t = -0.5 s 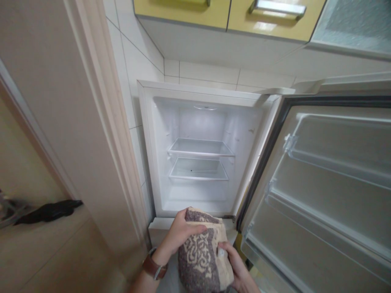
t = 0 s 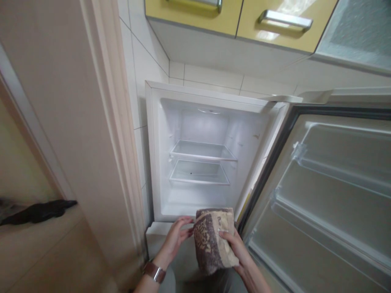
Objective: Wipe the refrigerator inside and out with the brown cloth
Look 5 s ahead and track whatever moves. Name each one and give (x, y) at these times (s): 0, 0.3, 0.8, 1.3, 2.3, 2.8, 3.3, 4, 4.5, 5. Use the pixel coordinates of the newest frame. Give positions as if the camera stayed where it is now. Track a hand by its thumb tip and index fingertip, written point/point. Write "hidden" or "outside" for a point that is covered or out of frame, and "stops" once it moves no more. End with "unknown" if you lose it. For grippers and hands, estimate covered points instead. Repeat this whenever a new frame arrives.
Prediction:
brown patterned cloth: (215, 241) (218, 188) (219, 142) hidden hidden hidden (218, 150) (217, 153) (216, 151) (215, 148)
left hand: (188, 220)/(190, 219) (186, 221)/(186, 223) (180, 221)/(181, 224) (178, 211)/(181, 208) (181, 206)/(183, 198) stops
right hand: (219, 232)/(218, 219) (221, 184)/(226, 178) (217, 151)/(213, 145) unknown

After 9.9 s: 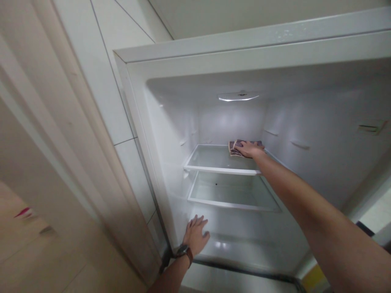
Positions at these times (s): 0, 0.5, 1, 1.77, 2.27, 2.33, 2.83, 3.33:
brown patterned cloth: (245, 149) (243, 149) (241, 150) (238, 154) stops

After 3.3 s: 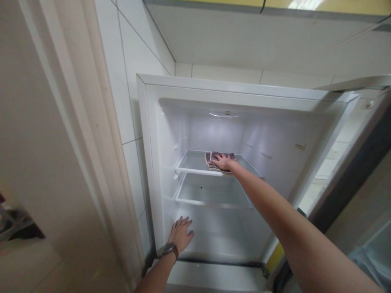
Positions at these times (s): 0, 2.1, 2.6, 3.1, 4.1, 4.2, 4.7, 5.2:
brown patterned cloth: (220, 160) hidden (212, 158) (210, 158) (207, 153) (207, 153) (206, 156) hidden

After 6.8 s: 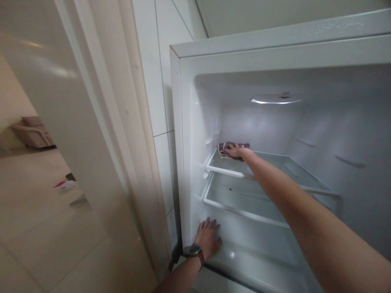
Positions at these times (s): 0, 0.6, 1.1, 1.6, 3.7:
brown patterned cloth: (231, 152) (227, 153) (225, 158) (224, 160) hidden

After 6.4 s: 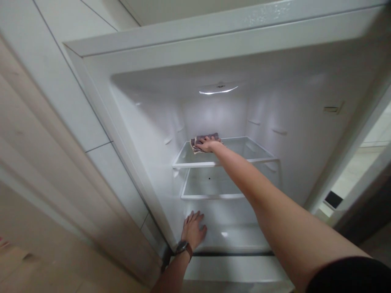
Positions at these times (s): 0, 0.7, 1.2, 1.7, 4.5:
brown patterned cloth: (205, 142) (207, 144) (225, 144) hidden outside
left hand: (204, 226)/(204, 215) (204, 226)/(204, 214) (205, 225)/(205, 213) (206, 225)/(206, 213) (227, 284)/(234, 272)
right hand: (194, 145)/(198, 141) (198, 147)/(201, 142) (220, 147)/(223, 142) unknown

